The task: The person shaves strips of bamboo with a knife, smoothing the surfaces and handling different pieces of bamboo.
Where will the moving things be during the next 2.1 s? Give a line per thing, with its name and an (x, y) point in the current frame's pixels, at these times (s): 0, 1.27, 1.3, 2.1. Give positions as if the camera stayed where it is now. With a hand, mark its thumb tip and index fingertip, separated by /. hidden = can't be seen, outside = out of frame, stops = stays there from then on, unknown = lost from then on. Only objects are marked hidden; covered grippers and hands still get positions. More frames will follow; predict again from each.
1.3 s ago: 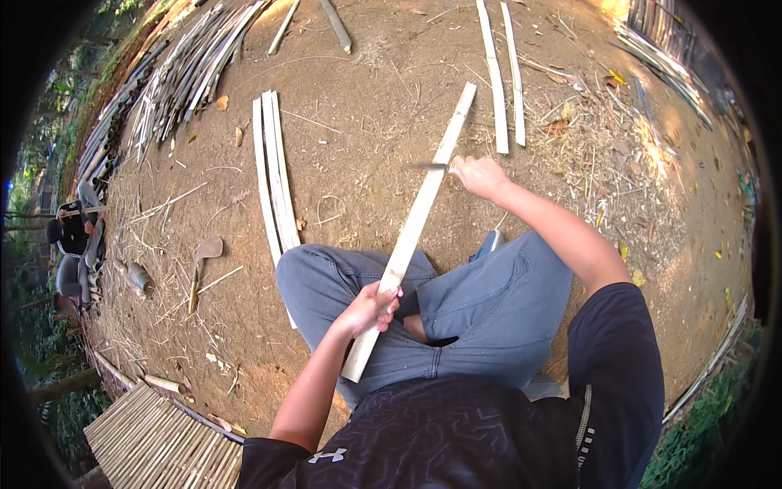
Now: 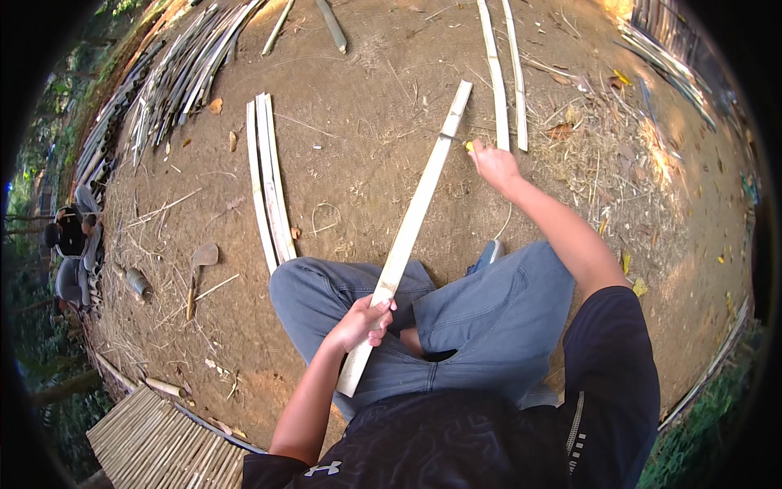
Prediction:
long pale bamboo strip: (409, 232) (406, 251) stops
yellow-handled knife: (462, 142) (439, 215) (435, 226) (416, 287)
left hand: (388, 301)/(391, 310) (394, 301)/(407, 289) stops
right hand: (468, 155)/(477, 148) (467, 222)/(471, 211) (463, 232)/(468, 219) (435, 289)/(447, 282)

